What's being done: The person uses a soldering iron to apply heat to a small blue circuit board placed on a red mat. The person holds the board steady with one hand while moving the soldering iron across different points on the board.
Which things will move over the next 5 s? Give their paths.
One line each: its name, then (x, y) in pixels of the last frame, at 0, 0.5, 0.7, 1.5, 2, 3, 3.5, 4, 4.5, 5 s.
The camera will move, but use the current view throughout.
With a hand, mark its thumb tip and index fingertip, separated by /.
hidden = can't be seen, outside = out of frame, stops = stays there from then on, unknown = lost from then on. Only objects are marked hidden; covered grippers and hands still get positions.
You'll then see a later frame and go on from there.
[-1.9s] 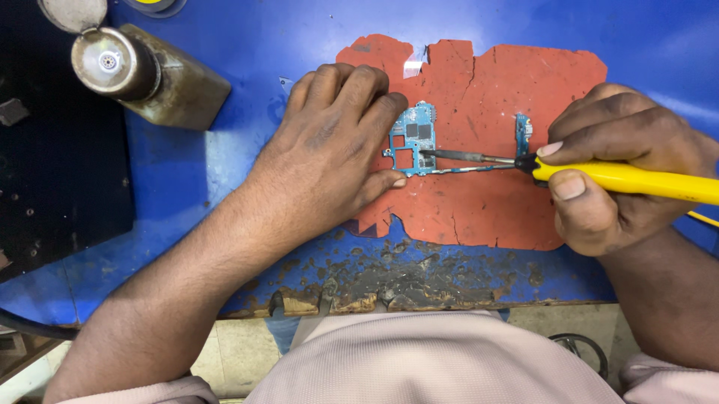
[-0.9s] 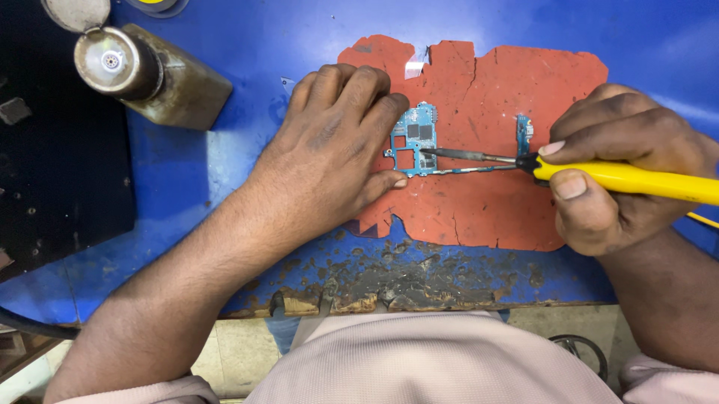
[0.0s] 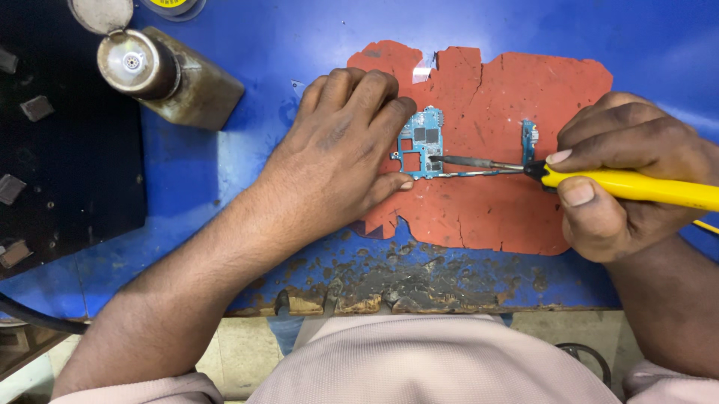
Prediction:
yellow-handled soldering iron: (600, 182) (601, 183) (601, 184) (597, 202) (595, 212) (558, 213) (609, 232) (623, 210) (619, 203) (611, 195)
left hand: (407, 189)/(408, 106) (405, 189)/(409, 106) (406, 189)/(410, 106) (392, 205)/(391, 120) (372, 238)/(368, 155) (367, 265)/(359, 188) (385, 237)/(387, 162) (409, 212)/(416, 131) (409, 210)/(415, 130) (407, 205)/(413, 125)
right hand: (569, 169)/(576, 149) (569, 171)/(572, 150) (566, 176)/(569, 152) (574, 189)/(569, 174) (578, 201)/(570, 189) (554, 164)/(534, 153) (582, 217)/(579, 203) (585, 191)/(586, 177) (584, 184)/(588, 170) (577, 181)/(583, 164)

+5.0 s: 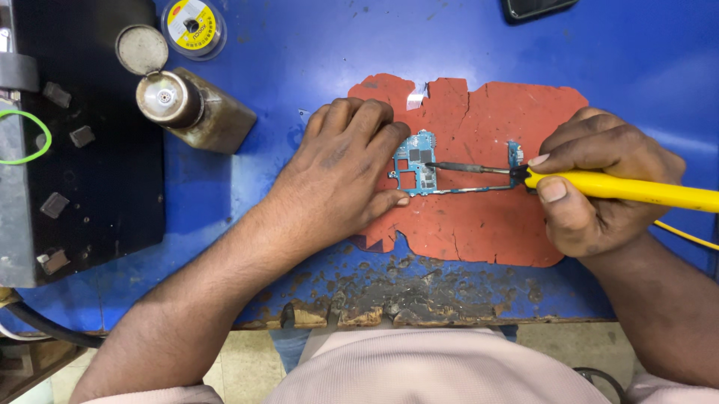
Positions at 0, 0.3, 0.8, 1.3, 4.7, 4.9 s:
yellow-handled soldering iron: (579, 183) (578, 185) (668, 232) outside (539, 174) (581, 212)
left hand: (401, 206)/(402, 132) (401, 206)/(403, 131) (449, 133)/(446, 89) (427, 159)/(428, 144) (381, 212)/(385, 153) (371, 224)/(374, 160)
right hand: (546, 171)/(553, 158) (544, 172)/(551, 159) (607, 214)/(609, 202) outside (529, 181)/(535, 174) (546, 205)/(554, 192)

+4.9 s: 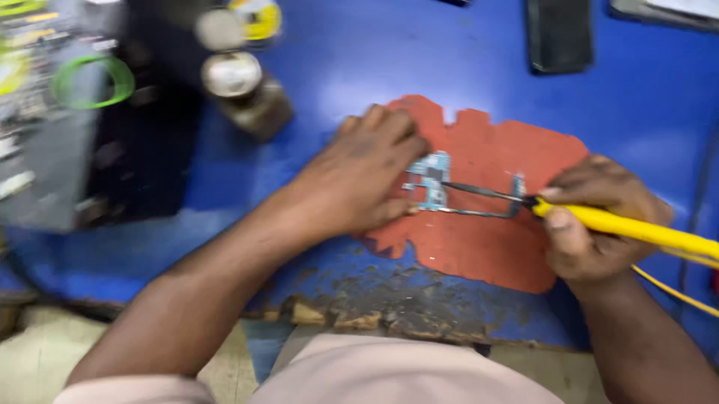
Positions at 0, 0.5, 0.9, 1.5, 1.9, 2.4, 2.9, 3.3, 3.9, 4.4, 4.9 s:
yellow-handled soldering iron: (586, 218) (575, 213) (569, 211) stops
right hand: (560, 209)/(564, 201) (545, 196)/(555, 188) (544, 197)/(552, 186) (543, 194)/(553, 184) (543, 194)/(553, 191) (543, 198)/(553, 188) (541, 198)/(553, 186) (538, 196)/(548, 190) (542, 199)/(549, 189) (538, 198)/(548, 190) (543, 201)/(549, 197)

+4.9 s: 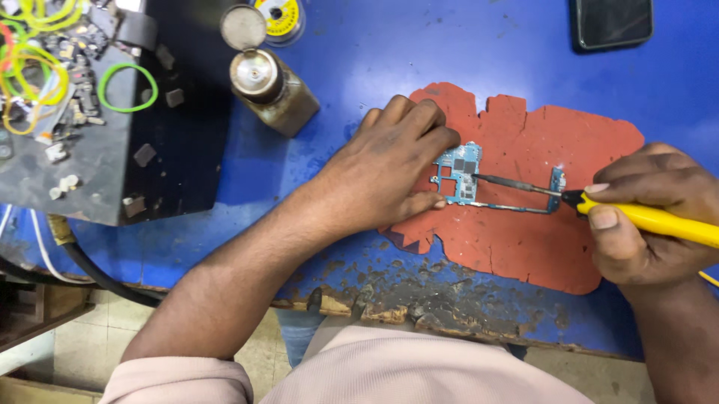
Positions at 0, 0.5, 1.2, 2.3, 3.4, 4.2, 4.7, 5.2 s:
yellow-handled soldering iron: (627, 214) (612, 195) (618, 198) (624, 216) (627, 212) (611, 195) (617, 199) (619, 200)
left hand: (436, 207)/(454, 142) (436, 206)/(451, 140) (438, 211)/(452, 144) (439, 210)/(455, 143) (436, 207)/(454, 141) (433, 206)/(451, 142) (437, 219)/(452, 154) (435, 223)/(450, 156)
right hand: (597, 200)/(605, 195) (601, 190)/(594, 184) (604, 197)/(600, 191) (589, 196)/(599, 188) (593, 191)/(601, 186) (594, 189)/(591, 181) (597, 184)/(593, 176) (597, 194)/(597, 188)

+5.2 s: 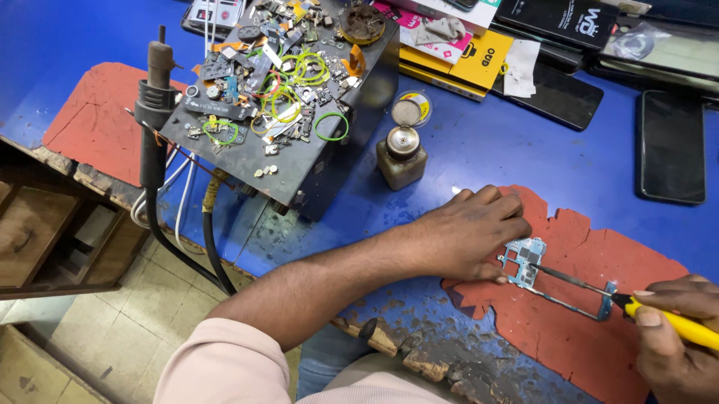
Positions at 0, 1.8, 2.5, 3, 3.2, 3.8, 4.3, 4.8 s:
yellow-handled soldering iron: (667, 321) outside (661, 364) (629, 307) (662, 336) (669, 372) (666, 363) (655, 345)
left hand: (497, 288)/(523, 237) (570, 369)/(593, 368) (488, 282)/(518, 237) (489, 282)/(517, 239) (488, 289)/(516, 242) (483, 300)/(511, 251) stops
right hand: (646, 310)/(647, 306) outside unknown

